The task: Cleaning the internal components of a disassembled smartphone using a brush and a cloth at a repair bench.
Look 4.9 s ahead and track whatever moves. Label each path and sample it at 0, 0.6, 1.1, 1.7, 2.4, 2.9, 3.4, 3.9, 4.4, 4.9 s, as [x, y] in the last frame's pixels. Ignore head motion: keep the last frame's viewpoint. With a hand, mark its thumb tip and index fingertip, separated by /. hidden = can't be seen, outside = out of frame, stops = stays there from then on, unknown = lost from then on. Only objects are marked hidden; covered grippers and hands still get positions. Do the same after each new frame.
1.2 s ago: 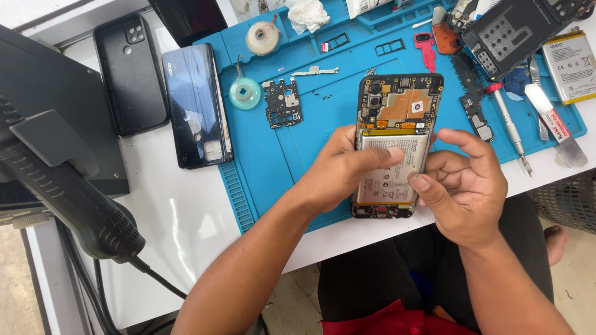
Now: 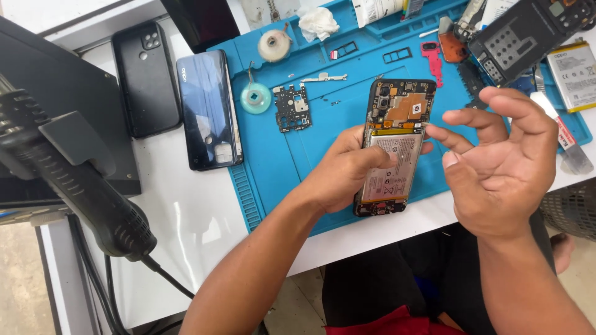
opened smartphone with exposed battery: [395, 147] [398, 152] [396, 154] [396, 153] [377, 139] [378, 137] [375, 130] stops
metal Kaisi opening tool: [562, 133] [562, 133] [562, 133] [562, 133] [561, 127] [586, 128] [507, 162] [492, 158] [465, 168] [477, 165]
left hand: [392, 160]/[421, 123] [395, 167]/[425, 127] [391, 167]/[426, 128] [400, 156]/[422, 140] [385, 129]/[401, 104] [384, 123]/[401, 101] stops
right hand: [449, 151]/[495, 107] [456, 142]/[495, 91] [454, 139]/[485, 82] [421, 134]/[470, 85] [566, 135]/[586, 123] [583, 141]/[594, 143] [464, 163]/[484, 151] [448, 152]/[466, 152] [435, 158]/[466, 157] [442, 151]/[467, 144]

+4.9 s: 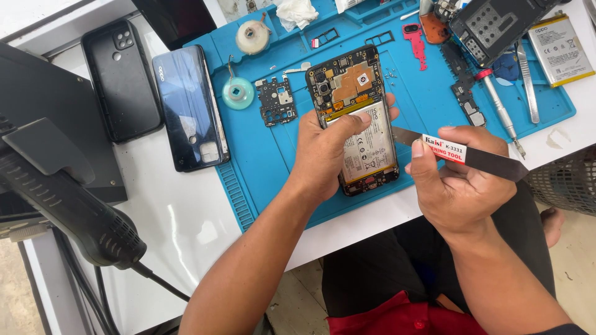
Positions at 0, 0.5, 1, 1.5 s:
metal Kaisi opening tool: [458, 154] [450, 158] [460, 149] [467, 135]
left hand: [368, 117]/[380, 91] [370, 120]/[381, 92] [373, 111]/[380, 91] [381, 117]/[390, 101]
right hand: [423, 141]/[448, 133] [415, 146]/[439, 137] [419, 141]/[427, 135] [432, 137]/[432, 135]

